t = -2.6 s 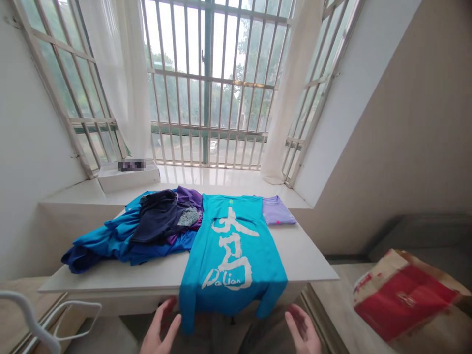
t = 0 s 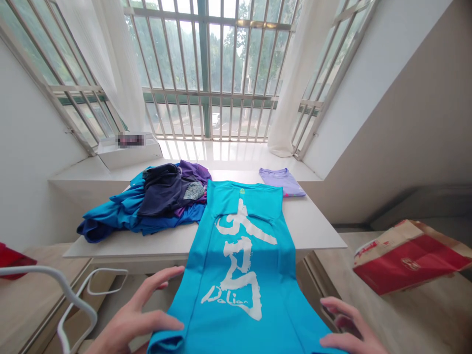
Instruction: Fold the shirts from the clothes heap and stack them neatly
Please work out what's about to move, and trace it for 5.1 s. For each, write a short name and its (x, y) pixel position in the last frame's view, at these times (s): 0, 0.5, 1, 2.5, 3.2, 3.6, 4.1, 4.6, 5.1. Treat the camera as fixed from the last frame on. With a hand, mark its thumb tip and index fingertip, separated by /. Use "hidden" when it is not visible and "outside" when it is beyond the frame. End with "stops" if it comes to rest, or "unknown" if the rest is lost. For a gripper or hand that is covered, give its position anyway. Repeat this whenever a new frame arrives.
turquoise T-shirt with white lettering: (242, 265) (241, 229) (242, 227) (243, 221) (244, 226) (245, 230) (254, 226) (248, 220) (248, 219)
left hand: (170, 312)/(175, 313) (212, 219)/(213, 220) (208, 215)/(209, 213) (207, 255)/(215, 235) (192, 256)/(210, 246) (195, 257)/(209, 251) (213, 209)/(210, 219) (215, 196)/(213, 200) (232, 210)/(237, 202)

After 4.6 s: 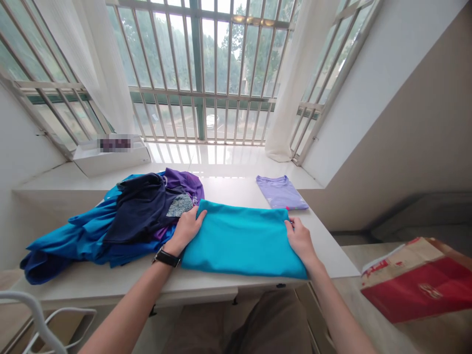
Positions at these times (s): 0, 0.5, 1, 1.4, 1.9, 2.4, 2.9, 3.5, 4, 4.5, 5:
turquoise T-shirt with white lettering: (243, 239) (242, 240) (227, 253) (231, 225) (233, 212) (232, 211) (233, 213) (232, 211) (233, 207) stops
left hand: (205, 212)/(202, 216) (224, 231)/(230, 220) (212, 279)/(215, 257) (226, 253)/(229, 234) (222, 228)/(224, 213) (203, 247)/(201, 243) (214, 237)/(217, 239) (227, 253)/(228, 251) (226, 229)/(226, 230) (210, 239)/(223, 231) (236, 249)/(236, 231)
right hand: (286, 221)/(285, 222) (268, 250)/(269, 240) (244, 248)/(245, 232) (238, 211)/(237, 201) (247, 235)/(244, 223) (247, 235)/(246, 224) (232, 242)/(231, 232) (241, 217)/(240, 218) (241, 221)/(240, 219) (242, 241)/(235, 238) (251, 247)/(247, 238)

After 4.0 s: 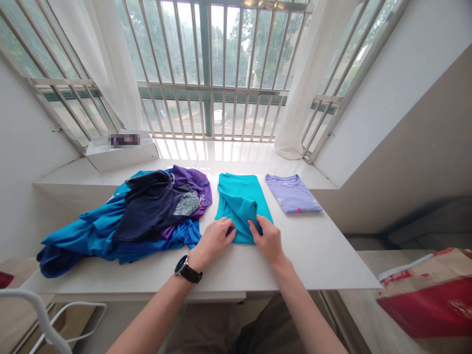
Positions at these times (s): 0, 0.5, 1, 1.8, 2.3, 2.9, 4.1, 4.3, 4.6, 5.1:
turquoise T-shirt with white lettering: (242, 206) (243, 205) (242, 207) (242, 242) (242, 257) (271, 247) (250, 235) (247, 228) (245, 227) (236, 227)
folded lavender shirt: (293, 194) (293, 194) (293, 194) (293, 194) (293, 194) (293, 194) (299, 196) (302, 197) stops
left hand: (234, 229)/(234, 231) (217, 239)/(231, 232) (244, 251)/(245, 233) (231, 303)/(241, 275) (218, 291)/(218, 261) (244, 240)/(248, 222) (246, 211)/(242, 194) (245, 208)/(244, 191) (246, 214)/(246, 201) (232, 275)/(239, 262)
right hand: (250, 222)/(249, 220) (251, 243)/(243, 240) (260, 250)/(256, 240) (255, 225)/(254, 215) (273, 254)/(272, 242) (309, 278)/(306, 273) (290, 204)/(295, 196) (284, 201)/(293, 195) (284, 199)/(292, 193) (256, 247)/(253, 239)

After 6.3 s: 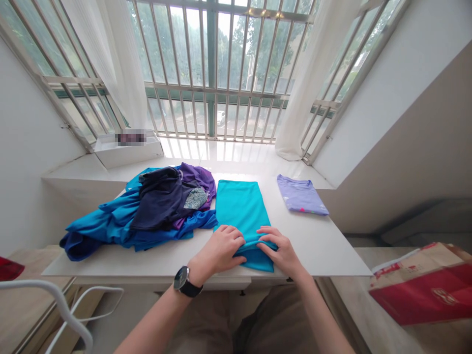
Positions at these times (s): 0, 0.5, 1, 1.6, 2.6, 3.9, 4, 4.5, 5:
turquoise T-shirt with white lettering: (243, 220) (245, 219) (244, 215) (243, 217) (243, 219) (249, 227) (249, 227) (250, 227) (244, 223)
left hand: (245, 259)/(242, 251) (247, 236)/(241, 242) (244, 238)/(241, 242) (238, 249)/(247, 248) (240, 267)/(246, 245) (229, 232)/(222, 242) (229, 233)/(221, 243) (225, 237)/(227, 231) (236, 257)/(239, 236)
right hand: (259, 244)/(259, 244) (260, 275)/(255, 264) (261, 256)/(258, 259) (265, 246)/(274, 235) (254, 260)/(251, 242) (270, 238)/(276, 250) (270, 238)/(277, 250) (273, 252)/(275, 238) (250, 254)/(254, 232)

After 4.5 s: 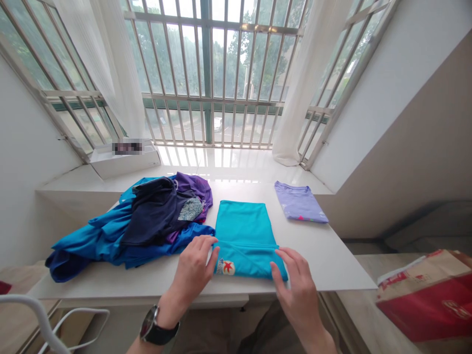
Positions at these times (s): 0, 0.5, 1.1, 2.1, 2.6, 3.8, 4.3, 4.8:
turquoise T-shirt with white lettering: (246, 239) (241, 233) (256, 246) (244, 239) (250, 228) (253, 233) (253, 232) (251, 230)
left hand: (220, 250)/(222, 244) (233, 271)/(235, 248) (258, 267)/(256, 252) (244, 225)/(244, 219) (240, 205)/(241, 200) (239, 208)/(240, 208) (232, 211)/(236, 210) (239, 237)/(243, 230)
right hand: (270, 265)/(272, 250) (248, 267)/(251, 243) (274, 280)/(276, 262) (253, 216)/(252, 213) (257, 206)/(255, 206) (264, 212)/(261, 211) (263, 211)/(260, 211) (268, 232)/(264, 226)

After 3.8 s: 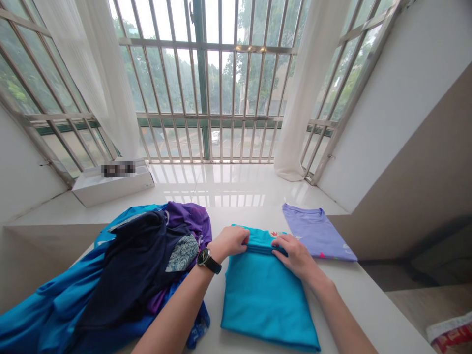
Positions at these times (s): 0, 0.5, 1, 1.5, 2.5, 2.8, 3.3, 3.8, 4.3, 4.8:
turquoise T-shirt with white lettering: (264, 283) (264, 281) (262, 283) (252, 315) (248, 307) (247, 299) (247, 295) (247, 295) (247, 295) (246, 300)
left hand: (244, 246)/(245, 245) (235, 251)/(240, 248) (247, 298)/(252, 285) outside (222, 311)/(215, 322) (221, 302)/(210, 319) (221, 296)/(209, 315) (220, 299)/(210, 312) outside/(267, 320) (265, 350)/(265, 316)
right hand: (275, 250)/(272, 249) (273, 249)/(271, 249) (285, 286)/(279, 276) outside (283, 317)/(285, 322) (283, 307)/(293, 321) (280, 293)/(290, 313) (282, 292)/(288, 306) (284, 296)/(289, 307) (286, 322)/(296, 352)

